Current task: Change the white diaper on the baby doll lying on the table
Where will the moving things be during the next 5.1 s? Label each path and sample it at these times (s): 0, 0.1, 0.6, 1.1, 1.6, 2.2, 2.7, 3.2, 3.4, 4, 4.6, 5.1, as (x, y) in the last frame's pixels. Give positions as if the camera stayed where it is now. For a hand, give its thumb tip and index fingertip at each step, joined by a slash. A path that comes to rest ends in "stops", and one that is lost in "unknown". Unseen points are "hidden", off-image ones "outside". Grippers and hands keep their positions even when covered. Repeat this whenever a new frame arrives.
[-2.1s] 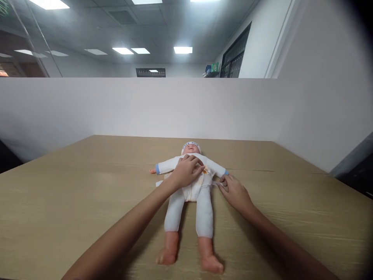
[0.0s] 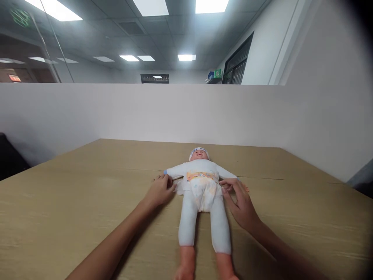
left hand: (175, 185)/(172, 185) (175, 187)/(170, 189) (175, 173)/(171, 182) (196, 169)/(189, 178) (191, 176)/(187, 175) (195, 214)/(195, 219) (203, 208)/(195, 209) (201, 206)/(199, 205) (201, 206)/(199, 206) (202, 206)/(195, 200) (201, 204)/(196, 200) (200, 200)/(196, 198)
right hand: (224, 188)/(219, 185) (216, 185)/(214, 185) (189, 179)/(197, 180) (189, 180)/(198, 181) (195, 173)/(198, 181) (208, 208)/(208, 209) (209, 214)/(210, 216) (209, 217)/(206, 209) (208, 220)/(206, 208) (212, 208)/(215, 204) (214, 208)/(213, 207) (213, 205)/(215, 206)

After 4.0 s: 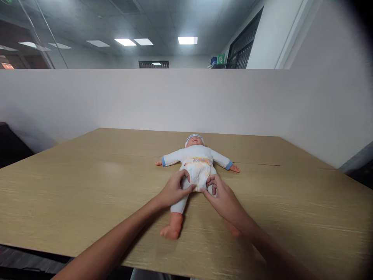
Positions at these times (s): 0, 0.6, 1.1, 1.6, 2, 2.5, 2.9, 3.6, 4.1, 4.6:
left hand: (195, 186)/(189, 180) (195, 183)/(190, 181) (193, 179)/(191, 179) (194, 180)/(191, 180) (188, 162)/(186, 163) (216, 172)/(210, 161) (213, 173)/(207, 163) (200, 158)/(200, 152) (187, 172)/(194, 161) (179, 163)/(179, 151)
right hand: (204, 187)/(207, 184) (206, 187)/(206, 187) (206, 185)/(208, 187) (208, 183)/(212, 187) (211, 166)/(217, 171) (221, 158)/(223, 165) (205, 160)/(211, 165) (211, 177)/(205, 161) (210, 177)/(204, 161) (224, 166)/(220, 152)

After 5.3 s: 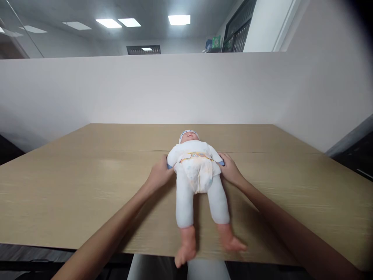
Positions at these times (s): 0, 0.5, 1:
baby doll in white outfit: (196, 170) outside outside
white diaper with orange print: (198, 172) outside outside
left hand: (178, 165)/(172, 162) outside unknown
right hand: (215, 161)/(213, 156) (276, 253)/(258, 223) outside

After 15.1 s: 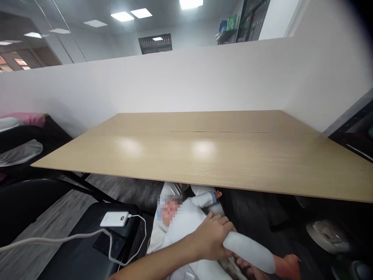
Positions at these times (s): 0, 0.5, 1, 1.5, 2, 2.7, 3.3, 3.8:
baby doll in white outfit: (205, 237) (196, 241) (196, 244) (197, 246) (183, 247) (213, 196) (206, 160) (200, 134)
left hand: (236, 259)/(235, 234) (224, 255)/(226, 234) outside/(224, 253) outside/(232, 259) outside/(202, 271) (187, 174)/(186, 164) (181, 154)/(178, 149) (182, 132)/(179, 128)

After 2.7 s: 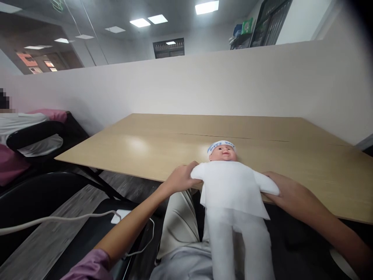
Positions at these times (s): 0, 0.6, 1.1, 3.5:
baby doll in white outfit: (234, 208) (222, 160) (215, 135) (215, 127)
white diaper with orange print: (221, 201) (221, 201) hidden (230, 202)
left hand: (203, 181)/(201, 170) (195, 158)/(191, 153) (195, 135)/(192, 132) (229, 234)/(221, 207)
right hand: (261, 185)/(262, 184) (247, 163)/(247, 163) (236, 140)/(238, 134) unknown

